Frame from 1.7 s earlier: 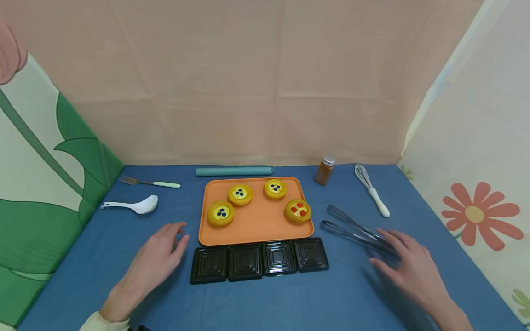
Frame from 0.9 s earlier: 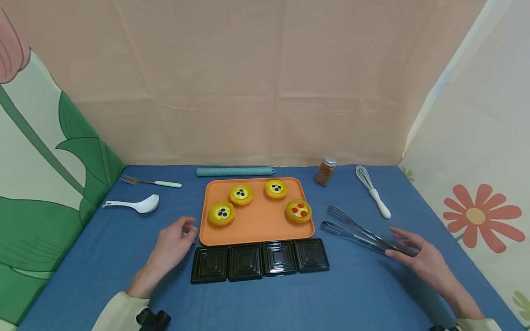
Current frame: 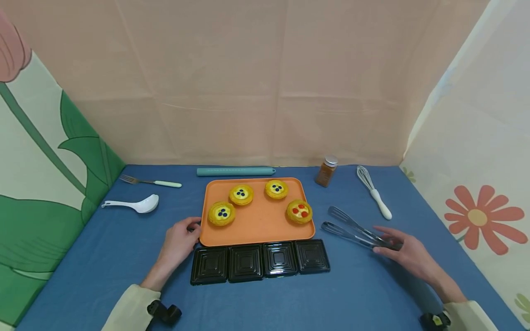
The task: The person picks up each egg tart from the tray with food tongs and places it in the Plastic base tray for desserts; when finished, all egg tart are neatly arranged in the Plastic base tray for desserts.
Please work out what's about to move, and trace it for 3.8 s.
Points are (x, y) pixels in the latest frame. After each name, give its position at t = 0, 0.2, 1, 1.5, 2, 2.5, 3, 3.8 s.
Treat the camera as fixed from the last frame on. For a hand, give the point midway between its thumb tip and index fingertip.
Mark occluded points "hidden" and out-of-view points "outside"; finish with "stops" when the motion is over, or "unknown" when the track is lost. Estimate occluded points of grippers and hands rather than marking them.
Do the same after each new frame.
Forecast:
metal food tongs: (363, 233) (361, 232) (360, 230) (351, 231) (343, 227) (338, 225) (336, 225) (343, 230)
right hand: (369, 238) (367, 238) (367, 238) (357, 239) (350, 236) (345, 233) (344, 233) (351, 239)

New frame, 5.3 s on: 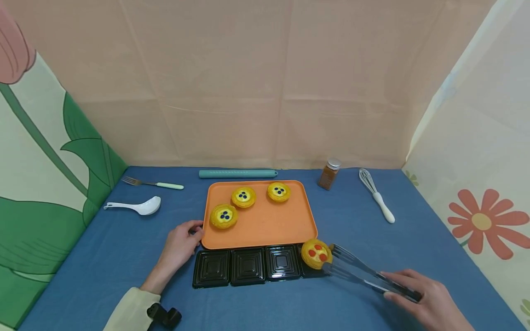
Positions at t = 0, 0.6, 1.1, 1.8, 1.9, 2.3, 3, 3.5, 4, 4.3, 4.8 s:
metal food tongs: (371, 276) (371, 264) (357, 243) (331, 214) (328, 213) (321, 209) (313, 205) (309, 202) (310, 203) (311, 205) (318, 216)
egg tart with blueberries: (278, 192) (278, 192) (278, 192) (278, 192) (278, 192) (278, 192) (278, 192) (278, 192) (277, 193) (277, 194) (279, 203)
right hand: (377, 285) (377, 272) (361, 251) (338, 223) (335, 222) (328, 218) (321, 213) (317, 210) (318, 212) (320, 214) (325, 225)

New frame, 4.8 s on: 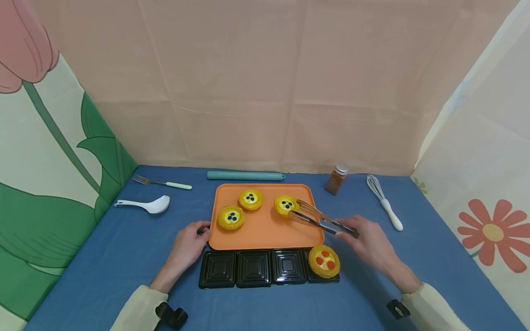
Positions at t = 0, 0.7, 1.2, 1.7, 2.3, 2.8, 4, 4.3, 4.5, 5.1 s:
metal food tongs: (325, 221) (337, 253) (340, 270) (339, 271) (339, 272) (342, 269) (305, 227) (298, 219) (295, 215) (289, 210)
egg tart with blueberries: (287, 206) (288, 234) (287, 254) (286, 257) (285, 259) (290, 261) stops
right hand: (332, 230) (343, 259) (347, 275) (347, 277) (346, 278) (349, 273) (314, 235) (306, 226) (303, 222) (297, 215)

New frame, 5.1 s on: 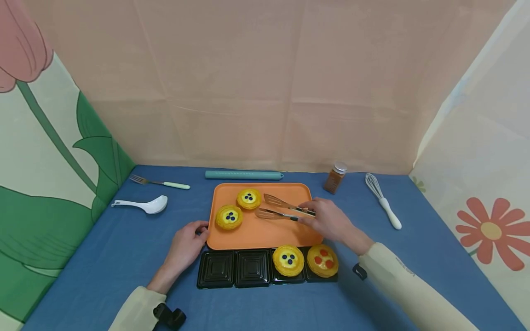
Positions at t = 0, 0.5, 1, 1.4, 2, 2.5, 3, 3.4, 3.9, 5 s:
metal food tongs: (287, 210) (283, 207) (282, 206) (283, 207) (291, 205) (298, 217) (298, 241) (300, 258) (301, 263) (301, 268)
egg tart with blueberries: (249, 199) (249, 199) (250, 199) (250, 200) (255, 196) (258, 204) (250, 229) (248, 250) (250, 260) (252, 264)
right hand: (295, 215) (291, 212) (291, 212) (292, 213) (300, 214) (310, 227) (310, 248) (311, 264) (312, 268) (313, 273)

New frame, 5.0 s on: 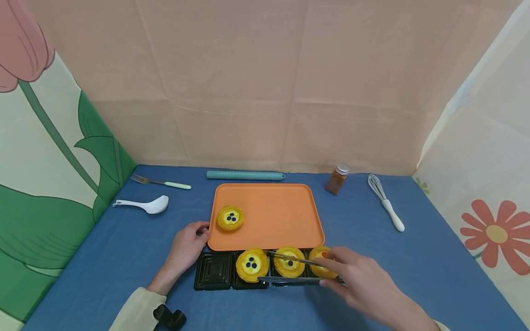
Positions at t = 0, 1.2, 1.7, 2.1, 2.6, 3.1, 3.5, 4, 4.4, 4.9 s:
metal food tongs: (301, 270) (293, 233) (278, 226) (272, 225) (266, 225) (267, 225) (273, 226) (274, 238) (264, 256) (257, 266)
egg tart with blueberries: (230, 218) (230, 218) (230, 218) (230, 218) (230, 218) (231, 218) (234, 218) (229, 230) (218, 253) (211, 269)
right hand: (314, 275) (303, 241) (287, 231) (281, 229) (277, 230) (278, 230) (284, 232) (288, 245) (280, 261) (275, 269)

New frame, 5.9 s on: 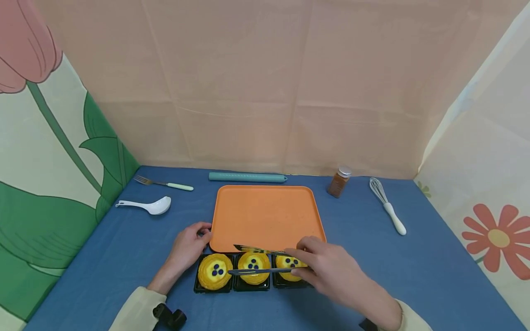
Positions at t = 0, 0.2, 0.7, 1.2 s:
metal food tongs: (268, 261) (280, 255) (319, 243) (356, 244)
right hand: (286, 265) (295, 260) (328, 251) (363, 253)

